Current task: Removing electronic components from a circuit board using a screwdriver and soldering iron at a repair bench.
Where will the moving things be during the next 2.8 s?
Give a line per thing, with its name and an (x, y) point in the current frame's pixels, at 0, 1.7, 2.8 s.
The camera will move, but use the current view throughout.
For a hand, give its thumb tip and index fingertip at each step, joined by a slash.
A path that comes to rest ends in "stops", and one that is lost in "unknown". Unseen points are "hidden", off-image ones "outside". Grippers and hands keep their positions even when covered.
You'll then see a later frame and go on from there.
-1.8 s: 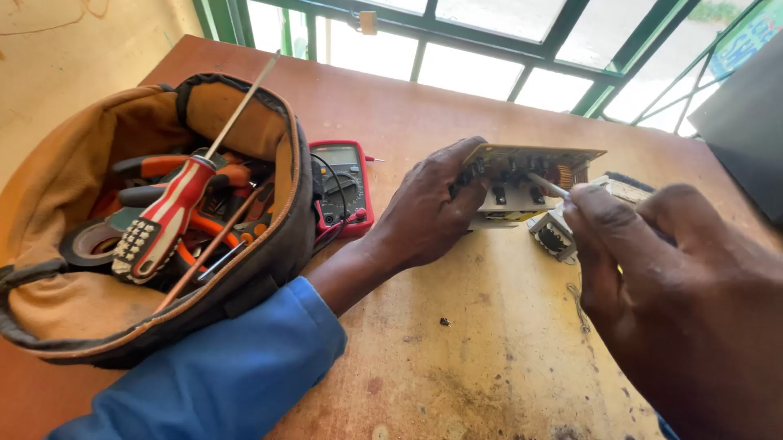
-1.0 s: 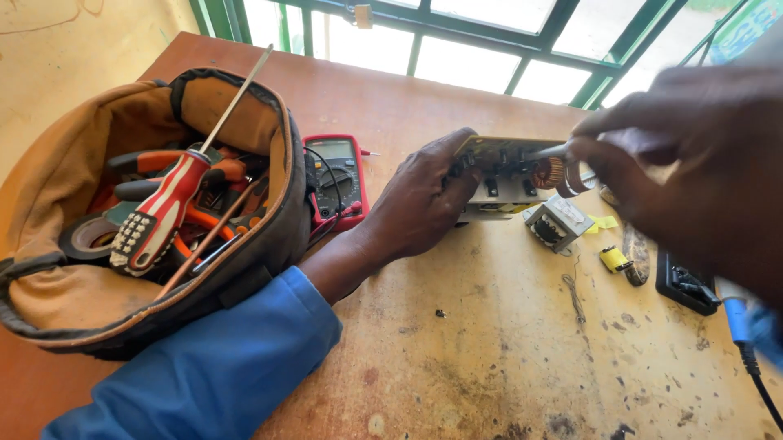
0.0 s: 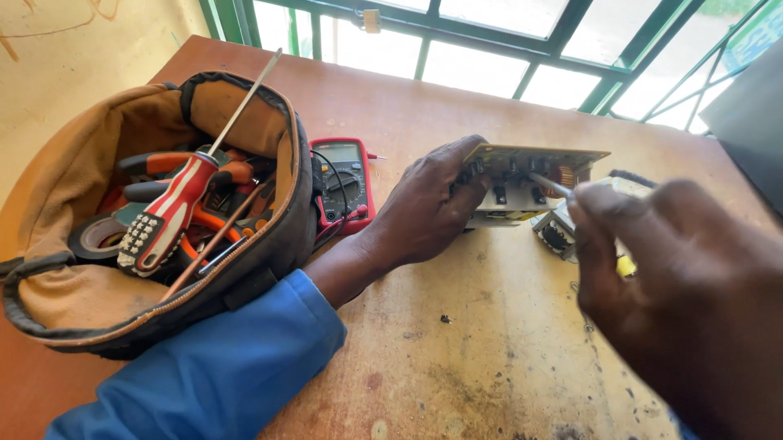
green and tan circuit board: (531, 178) (538, 209) (507, 248)
clear-handled screwdriver: (563, 191) (709, 256) (559, 277)
left hand: (489, 178)/(489, 178) (491, 206)/(505, 196) (492, 274)/(478, 255)
right hand: (575, 209)/(587, 192) (754, 280)/(734, 249) (548, 328)/(549, 300)

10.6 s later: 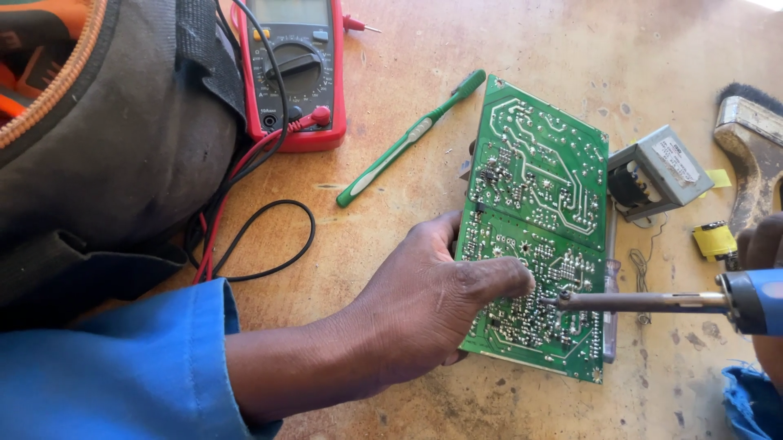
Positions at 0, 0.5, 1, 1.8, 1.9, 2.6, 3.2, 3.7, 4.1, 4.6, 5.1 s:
green and tan circuit board: (536, 227) (536, 231) (555, 224) (622, 184) (621, 191) (599, 195) (592, 188) (606, 191) (608, 188) (609, 190) (606, 197)
blue soldering iron: hidden hidden outside outside (775, 249) (717, 262) (713, 268) (738, 255) (746, 249) (773, 241) outside
left hand: (526, 279)/(529, 259) (526, 280)/(521, 261) (543, 242)/(556, 266) (584, 302)/(582, 240) (580, 312)/(579, 247) (570, 295)/(569, 261) (550, 287)/(541, 268) (533, 270)/(579, 264) (536, 268)/(587, 263) (545, 245)/(572, 240) (512, 195)/(519, 154)

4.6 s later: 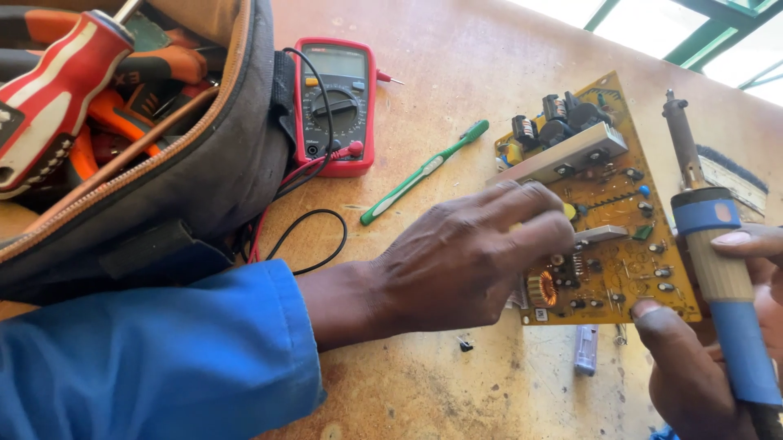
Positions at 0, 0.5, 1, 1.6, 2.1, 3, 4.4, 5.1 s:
green and tan circuit board: (593, 210) (591, 213) (586, 208) (576, 211) (529, 213) (539, 211) (525, 235) (518, 227)
blue soldering iron: (716, 251) (731, 260) (736, 264) (707, 283) (627, 263) (622, 270) (722, 258) (737, 242)
left hand: (543, 246)/(564, 242) (517, 208)/(523, 177) (509, 200)/(512, 170) (537, 267)/(534, 162) (528, 273)/(475, 118) (493, 241)/(502, 124) (506, 242)/(495, 161) (494, 229)/(494, 148)
right hand: (650, 306)/(712, 240) (656, 304)/(745, 257) (661, 300)/(744, 264) (678, 330)/(736, 272) (545, 315)/(628, 254) (585, 292)/(617, 260) (631, 284)/(698, 244) (693, 282)/(734, 248)

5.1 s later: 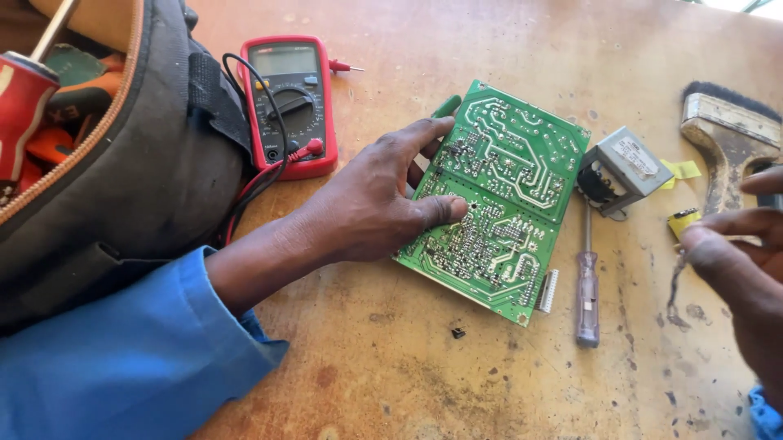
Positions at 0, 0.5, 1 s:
green and tan circuit board: (493, 202) (505, 209) (503, 178)
blue soldering iron: (728, 185) (733, 163) (716, 166)
piece of solder wire: (677, 279) (567, 245) (572, 240)
left hand: (465, 208)/(459, 122) (465, 203)/(474, 122) (565, 254)/(575, 242)
right hand: (696, 234)/(738, 190) (594, 214)/(700, 154) (599, 233)/(702, 165)

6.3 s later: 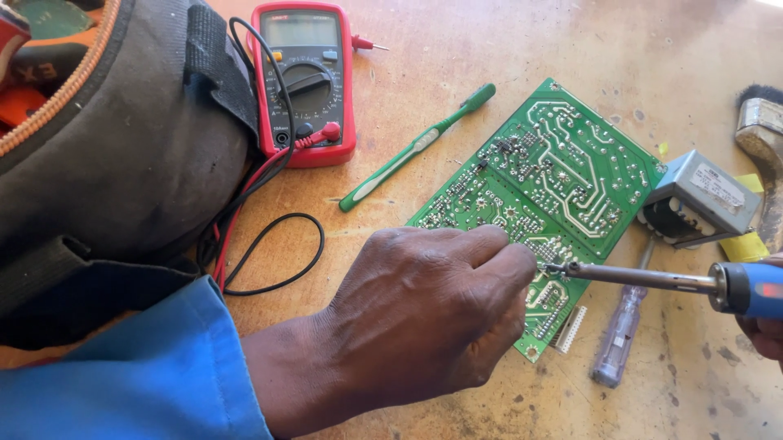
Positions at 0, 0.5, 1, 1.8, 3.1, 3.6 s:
blue soldering iron: hidden hidden (752, 288) (744, 286) (777, 290) (755, 294)
left hand: (519, 291)/(495, 294) (523, 289)/(495, 295) (514, 289)/(495, 295) (526, 296)/(503, 300) (531, 283)/(498, 297) (507, 197)/(482, 171)

